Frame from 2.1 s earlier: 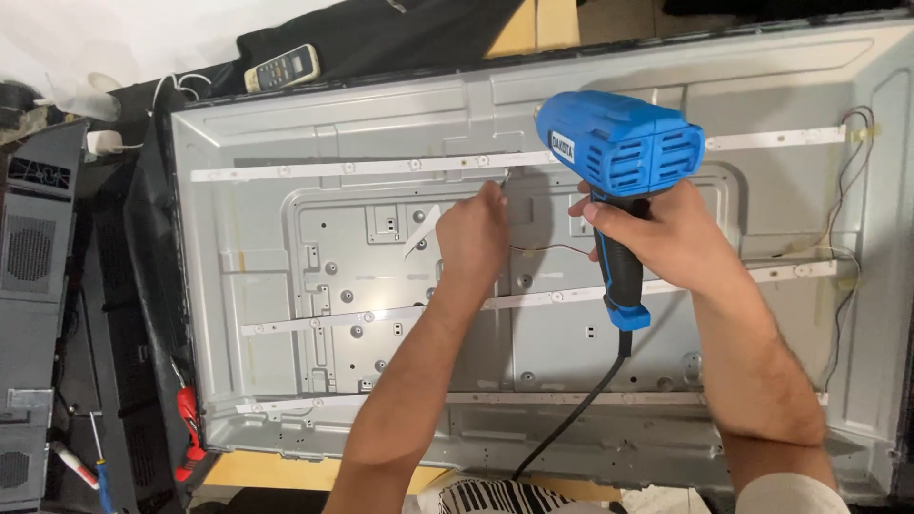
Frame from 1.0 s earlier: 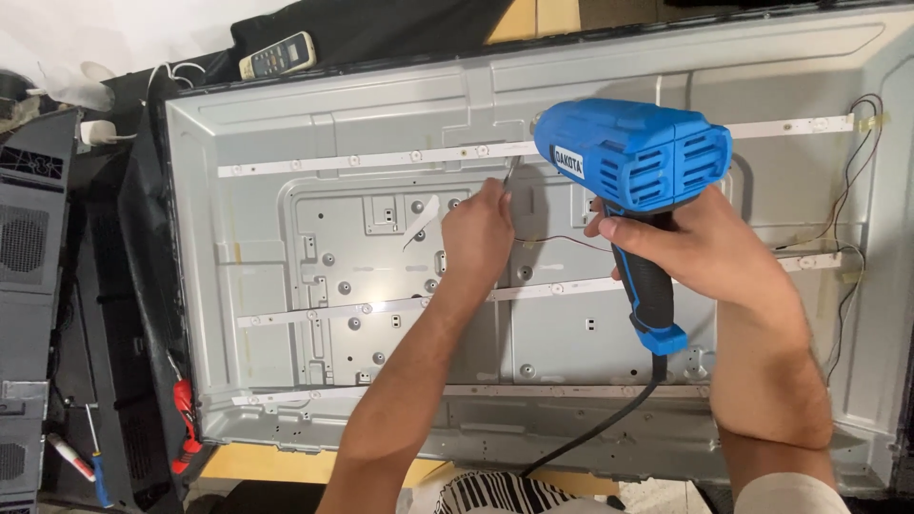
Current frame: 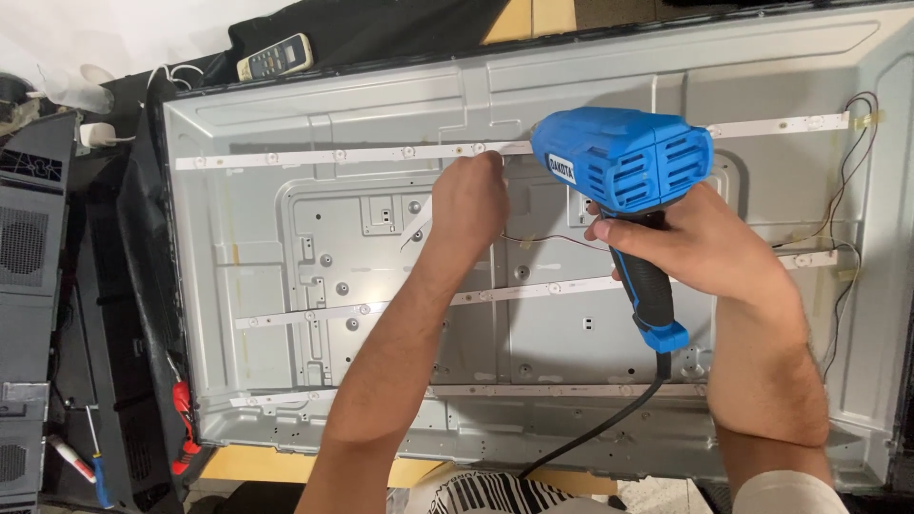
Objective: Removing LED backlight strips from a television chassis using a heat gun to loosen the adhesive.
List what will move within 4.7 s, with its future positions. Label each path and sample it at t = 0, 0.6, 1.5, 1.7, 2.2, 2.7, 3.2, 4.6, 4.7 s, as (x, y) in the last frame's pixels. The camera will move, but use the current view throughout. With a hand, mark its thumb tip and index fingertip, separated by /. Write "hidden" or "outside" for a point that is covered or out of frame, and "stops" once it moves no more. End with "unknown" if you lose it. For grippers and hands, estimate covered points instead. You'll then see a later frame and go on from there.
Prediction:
blue heat gun: (626, 174) (636, 172) (634, 171) (637, 169) (651, 166) (743, 167) (775, 193) (775, 247) (769, 245)
thin metal pry tool: (503, 160) (508, 167) (515, 177) (517, 173) (519, 154) (582, 174) (555, 162) (571, 163) (576, 165)
left hand: (482, 188)/(484, 194) (477, 182)/(481, 189) (500, 198)/(492, 210) (501, 198)/(495, 210) (489, 192)/(503, 191) (568, 192)/(559, 195) (546, 176)/(537, 183) (561, 175)/(550, 174) (562, 178)/(552, 178)
right hand: (598, 228)/(596, 229) (607, 226)/(604, 225) (606, 223)/(606, 221) (610, 223)/(606, 215) (622, 218)/(615, 215) (699, 219)/(696, 198) (724, 234)/(711, 204) (723, 290)/(707, 251) (717, 286)/(707, 251)

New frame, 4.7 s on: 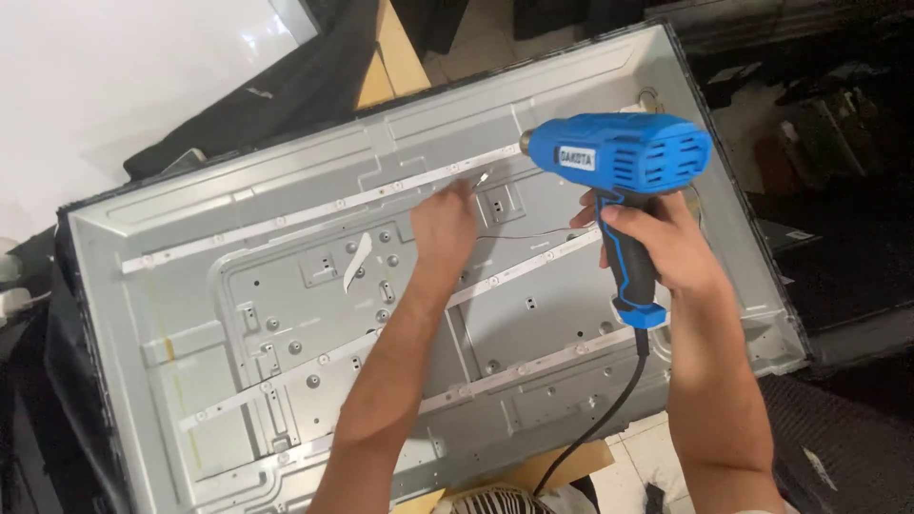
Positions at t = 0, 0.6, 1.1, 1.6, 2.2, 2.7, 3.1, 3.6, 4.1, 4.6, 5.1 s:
blue heat gun: (621, 170) (607, 172) (605, 169) (605, 169) (614, 168) (624, 170) (625, 168) (625, 167) (627, 168) (683, 149) (679, 153)
thin metal pry tool: (477, 183) (475, 181) (474, 187) (476, 181) (478, 179) (480, 178) (481, 176) (495, 170) (507, 164) (518, 158) (528, 164)
white LED backlight strip: (408, 183) (414, 182) (406, 184) (409, 182) (397, 180) (388, 179) (412, 180) (397, 183) (396, 179) (394, 186) (398, 186)
left hand: (470, 196)/(461, 199) (456, 210)/(454, 200) (461, 212)/(457, 222) (469, 199)/(467, 213) (466, 188)/(468, 189) (467, 170)/(473, 176) (475, 202)/(473, 208) (473, 186)/(473, 191) (475, 165)/(478, 168) (498, 176)/(495, 188) (499, 200)/(508, 197)
right hand: (601, 209)/(587, 192) (587, 208)/(572, 193) (587, 209)/(569, 193) (587, 211)/(571, 194) (592, 207)/(580, 191) (605, 211)/(589, 190) (604, 208)/(591, 187) (606, 208)/(590, 187) (607, 206)/(593, 182) (662, 185)/(639, 184) (659, 188)/(639, 179)

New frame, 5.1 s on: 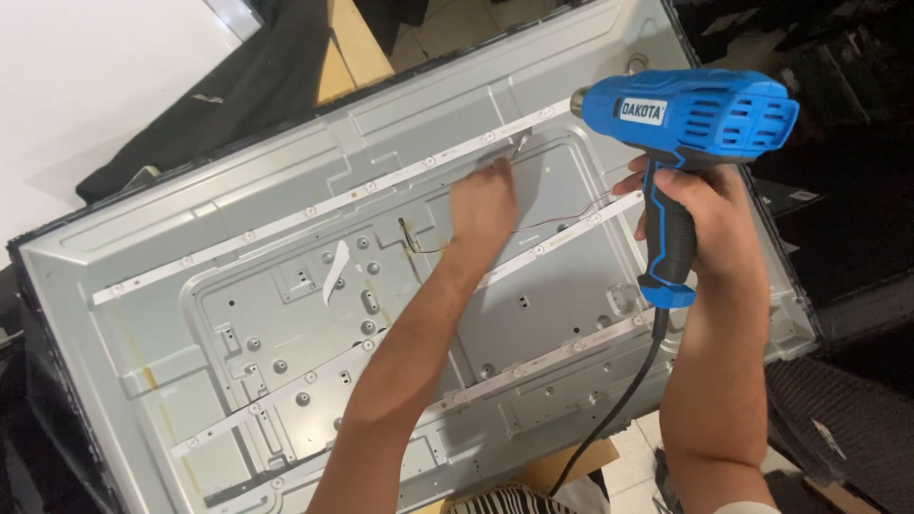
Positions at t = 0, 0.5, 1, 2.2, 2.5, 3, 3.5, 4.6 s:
blue heat gun: (680, 134) (676, 137) (665, 138) (683, 140) (693, 141) (716, 136) (738, 133) (748, 133)
thin metal pry tool: (517, 148) (526, 152) hidden hidden (523, 145) (536, 133) (550, 120) hidden
left hand: (489, 189)/(498, 186) (507, 199)/(519, 194) (508, 145)/(511, 155) (492, 147)/(514, 142) (494, 181)/(505, 177) (502, 152)/(519, 144) (524, 148)/(534, 142) (547, 143)/(563, 143)
right hand: (659, 176)/(637, 165) (655, 181)/(630, 175) (642, 185)/(626, 165) (661, 182)/(637, 172) (669, 183)/(647, 169) (691, 176)/(664, 170) (712, 175)/(682, 168) (718, 171)/(688, 167)

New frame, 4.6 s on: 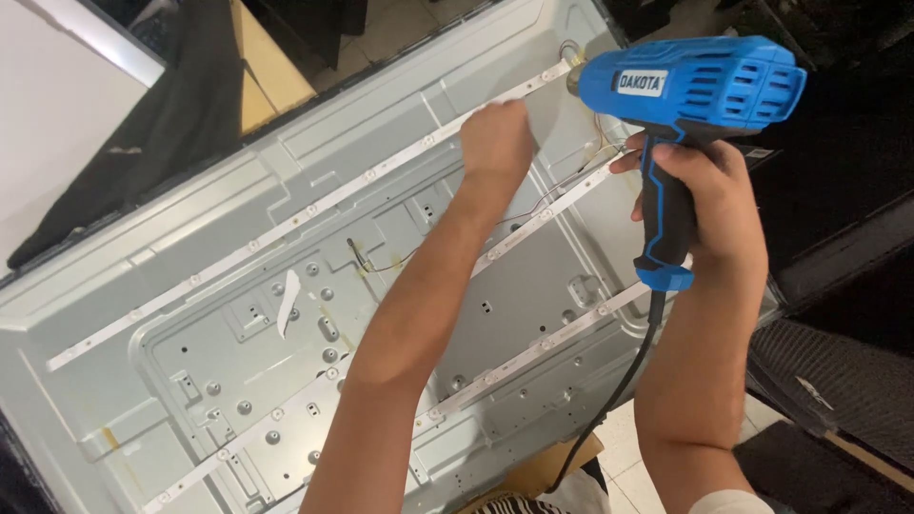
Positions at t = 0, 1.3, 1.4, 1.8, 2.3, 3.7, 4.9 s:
blue heat gun: (681, 109) (693, 109) (688, 109) (690, 107) (704, 109) (725, 452) outside
thin metal pry tool: hidden (524, 115) (542, 110) (537, 97) hidden (333, 488) outside
white LED backlight strip: (328, 201) (327, 203) (330, 203) (324, 204) (328, 203) (300, 197) (300, 197)
left hand: (499, 138)/(515, 136) (514, 141)/(518, 145) (516, 155)/(525, 144) (515, 137)/(529, 132) (501, 115)/(520, 115) outside outside
right hand: (657, 151)/(631, 150) (665, 154)/(639, 152) (662, 153)/(638, 147) (661, 153)/(638, 150) (671, 154)/(647, 150) (697, 446)/(647, 376) outside

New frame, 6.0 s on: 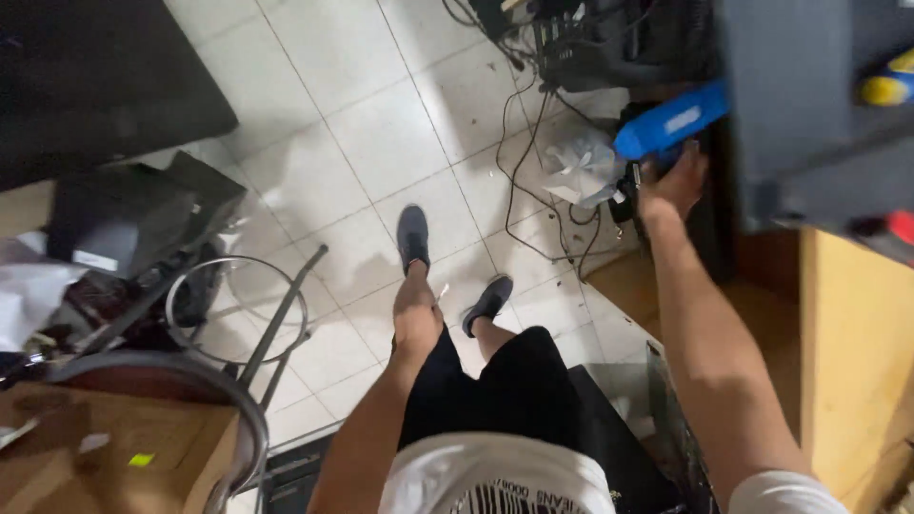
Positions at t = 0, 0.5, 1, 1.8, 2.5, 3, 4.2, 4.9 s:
blue heat gun: (674, 126) outside outside hidden hidden hidden hidden hidden
thin metal pry tool: (440, 296) (441, 289) (446, 280) outside hidden hidden hidden hidden
left hand: (438, 301)/(431, 303) (435, 300)/(429, 313) (437, 295)/(435, 300) (892, 215)/(877, 217) outside outside outside outside
right hand: (647, 160)/(687, 140) (695, 38)/(740, 8) (661, 64)/(711, 27) (679, 449)/(680, 426) (852, 491)/(885, 496) (845, 486)/(849, 476) outside outside

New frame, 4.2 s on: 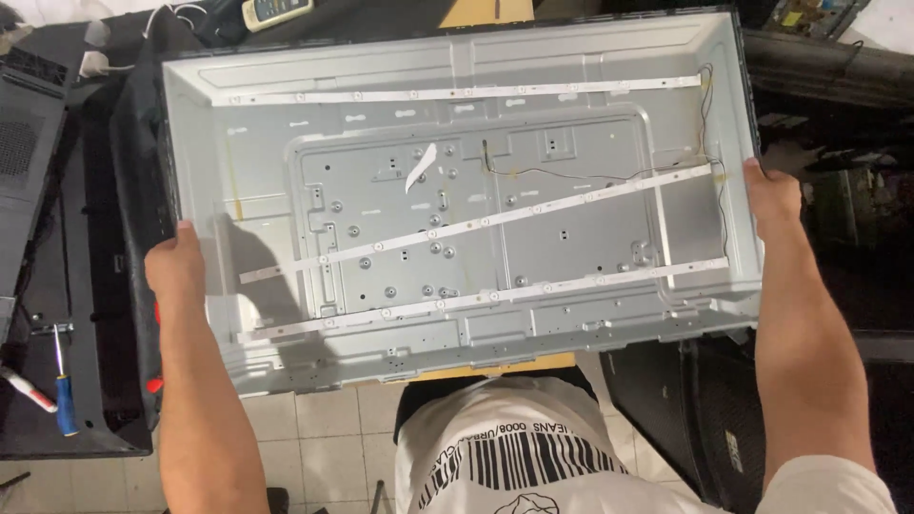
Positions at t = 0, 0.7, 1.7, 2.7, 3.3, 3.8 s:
white LED backlight strip: (464, 93) (464, 93) (465, 101) (476, 131) (480, 129) (494, 158)
left hand: (182, 225)/(187, 266) (146, 214)/(158, 262) (624, 117)/(626, 94) (617, 108)/(629, 115) (626, 111)/(639, 116) (623, 115)/(637, 115)
right hand: (750, 158)/(758, 192) (750, 165)/(762, 199) (698, 72)/(698, 80) (685, 88)/(683, 94) (702, 81)/(699, 88) (708, 82)/(697, 87)

